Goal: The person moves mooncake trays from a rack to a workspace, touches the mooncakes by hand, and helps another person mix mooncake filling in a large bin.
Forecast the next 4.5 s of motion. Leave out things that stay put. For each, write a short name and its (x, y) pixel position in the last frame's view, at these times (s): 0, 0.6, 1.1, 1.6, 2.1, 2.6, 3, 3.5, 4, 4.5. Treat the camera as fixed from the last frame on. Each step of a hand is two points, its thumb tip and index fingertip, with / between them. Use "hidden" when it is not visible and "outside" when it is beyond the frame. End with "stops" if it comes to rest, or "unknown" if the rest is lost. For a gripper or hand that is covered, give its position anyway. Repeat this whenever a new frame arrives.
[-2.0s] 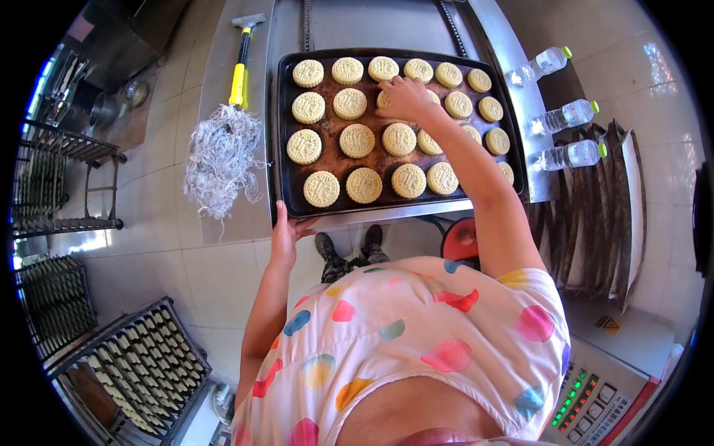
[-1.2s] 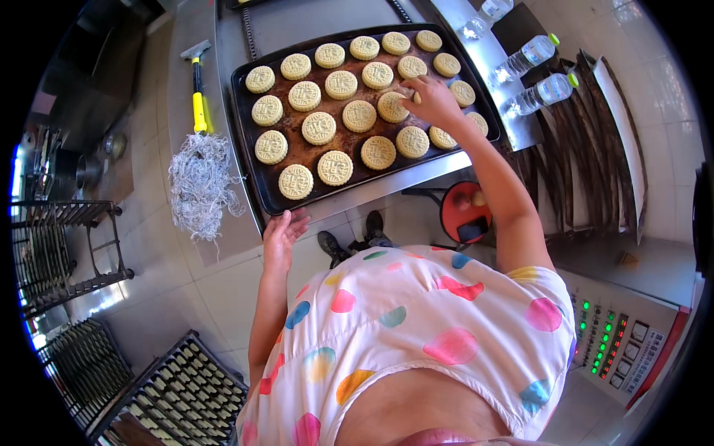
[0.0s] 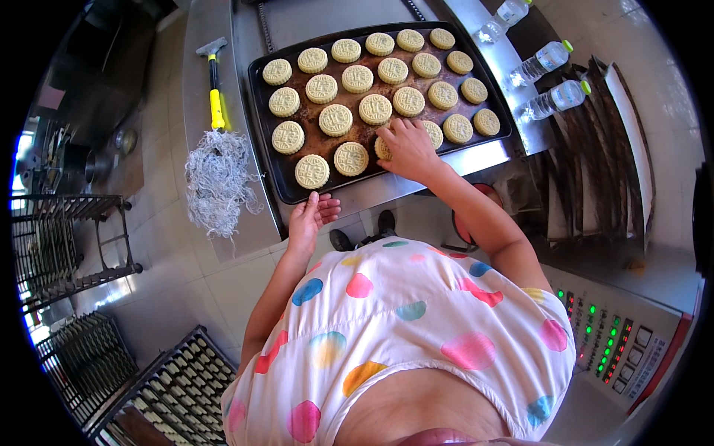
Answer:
black baking tray of mooncakes: (377, 103) (373, 97) (364, 36) (352, 16) (346, 23) (351, 17) stops
black baking tray of mooncakes: (151, 426) (151, 426) (151, 426) (151, 426) (151, 426) (151, 426) (151, 426) (151, 426) (184, 436) (194, 442)
round embossed mooncake: (388, 147) (351, 53) (351, 53) (351, 53) (351, 53) hidden hidden hidden hidden hidden
left hand: (314, 194)/(329, 198) (311, 191)/(328, 194) (288, 108)/(294, 112) (280, 79)/(287, 81) (314, 105)/(323, 108) (276, 392)/(279, 383) (277, 434)/(275, 427) outside/(232, 445) (220, 445)/(218, 444) outside
right hand: (383, 159)/(384, 130) (473, 140)/(466, 148) (440, 71)/(436, 77) (424, 42)/(420, 47) (426, 47)/(424, 51) (305, 208)/(299, 204) (209, 380)/(210, 378) (175, 404)/(177, 401) (167, 404)/(168, 402) (181, 407)/(177, 401)

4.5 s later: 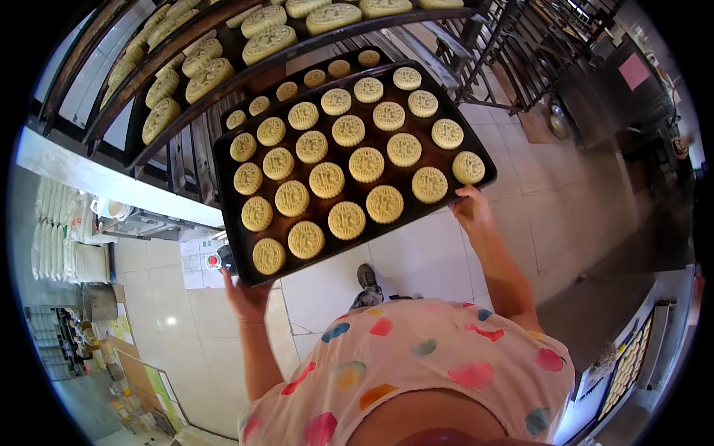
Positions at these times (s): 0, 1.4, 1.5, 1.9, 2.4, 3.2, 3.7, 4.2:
black baking tray of mooncakes: (344, 165) (566, 432) (569, 433) (584, 427) (596, 408) (605, 395) stops
left hand: (227, 264)/(250, 246) (569, 386)/(561, 380) (578, 385)/(569, 381) (600, 383)/(591, 384) (611, 364)/(604, 356) (619, 358)/(612, 347) (588, 389)/(589, 379) (545, 405)/(546, 400)
right hand: (458, 189)/(456, 174) outside outside outside (569, 441)/(570, 439) (582, 430)/(583, 424) (579, 426)/(580, 421) (585, 423)/(586, 419)

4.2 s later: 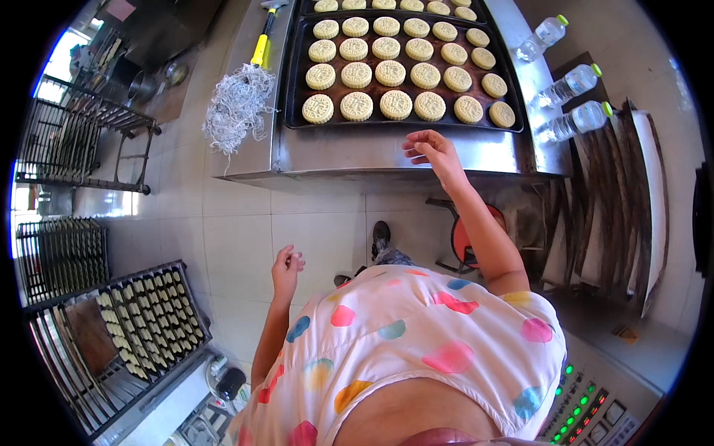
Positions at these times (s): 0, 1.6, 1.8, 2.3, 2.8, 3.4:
left hand: (296, 256)/(294, 248) (301, 416)/(303, 414) (309, 416)/(311, 414) (300, 433)/(301, 432) (296, 436)/(297, 434) (286, 427)/(287, 425)
right hand: (417, 144)/(410, 140) (256, 344)/(256, 343) (255, 350)/(255, 349) (269, 394)/(268, 389) stops

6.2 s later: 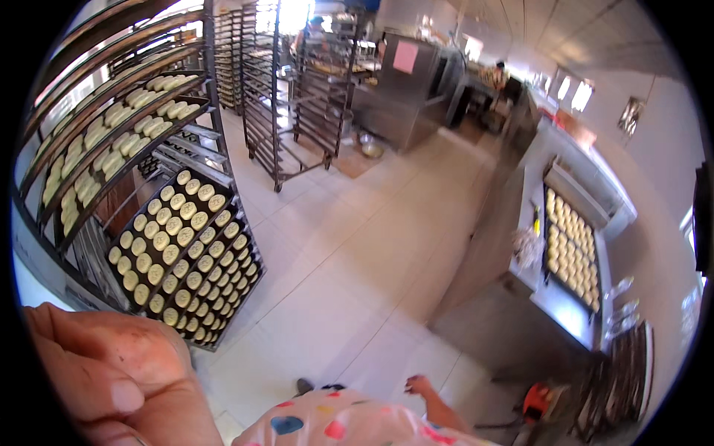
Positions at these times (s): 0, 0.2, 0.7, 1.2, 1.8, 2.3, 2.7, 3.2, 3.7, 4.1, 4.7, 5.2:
black baking tray of mooncakes: (121, 158) (121, 158) (121, 158) (121, 158) (121, 158) (129, 170) (141, 191) (233, 272) (464, 325) (578, 334) (587, 313) (566, 323)
right hand: (405, 385)/(405, 382) (391, 372)/(390, 371) (384, 326)/(382, 326) (307, 258)/(306, 259) (189, 122)/(188, 127) (194, 111)/(191, 112) (237, 118)/(235, 118) (369, 259)/(360, 241) (551, 364)/(546, 352) (608, 388)/(606, 379) (614, 358)/(610, 355) (598, 365)/(594, 360)

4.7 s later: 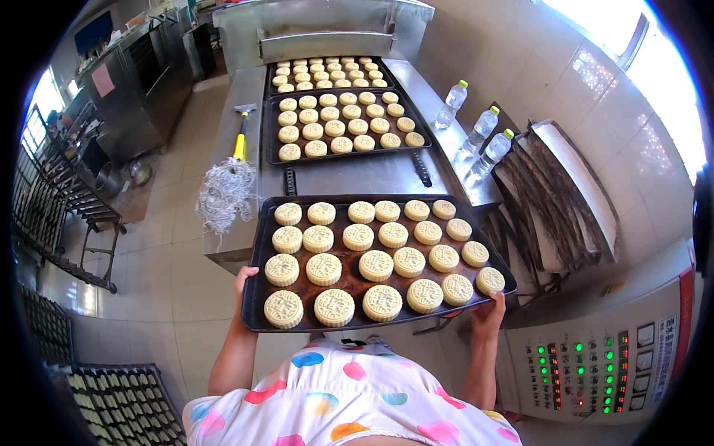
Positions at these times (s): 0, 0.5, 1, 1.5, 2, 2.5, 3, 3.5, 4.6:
black baking tray of mooncakes: (377, 256) (390, 245) (385, 235) (376, 213) stops
round embossed mooncake: (318, 239) (318, 239) (318, 239) (318, 239) (318, 239) (330, 207) (325, 209) (331, 194) (331, 194)
round embossed mooncake: (361, 212) (361, 212) (361, 212) (361, 212) (361, 212) (361, 212) (361, 212) (359, 171) (355, 168)
left hand: (255, 267)/(278, 259) (287, 286)/(305, 286) (286, 276)/(289, 284) (282, 251)/(282, 260) (277, 253)/(286, 258) (282, 254)/(288, 258) (280, 254)/(285, 258) (279, 253)/(285, 257) (280, 246)/(286, 253)
right hand: (492, 292)/(486, 281) (484, 280)/(474, 271) (474, 269)/(464, 259) (457, 247)/(449, 244) (372, 246)/(372, 240) (321, 217)/(318, 191) (321, 215)/(316, 199) (344, 176)/(350, 161) (350, 168)/(349, 148)

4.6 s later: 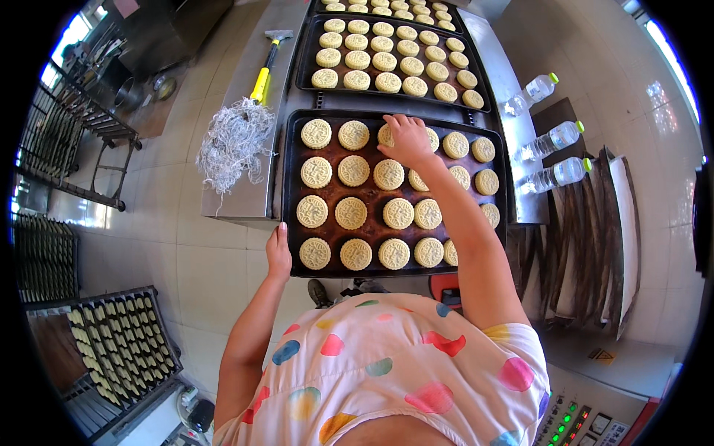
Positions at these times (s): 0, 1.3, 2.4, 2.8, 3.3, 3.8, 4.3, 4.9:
black baking tray of mooncakes: (399, 193) (398, 196) (400, 188) (399, 190) (398, 190) (409, 196) (420, 161) (415, 149)
round embossed mooncake: (453, 252) (453, 252) (455, 242) (452, 244) (460, 243) (467, 201) stops
left hand: (281, 224)/(289, 228) (280, 222)/(287, 226) (282, 223)/(286, 226) (281, 225)/(285, 229) (282, 225)/(285, 228) (319, 275)/(323, 266) (318, 227)/(319, 227) (326, 213)/(325, 212)
right hand: (384, 143)/(389, 118) (382, 227)/(389, 200) (452, 258)/(468, 232) (449, 260)/(454, 234) (462, 252)/(476, 237) (476, 267)/(476, 260) (486, 227)/(485, 223) (481, 212)/(480, 210)

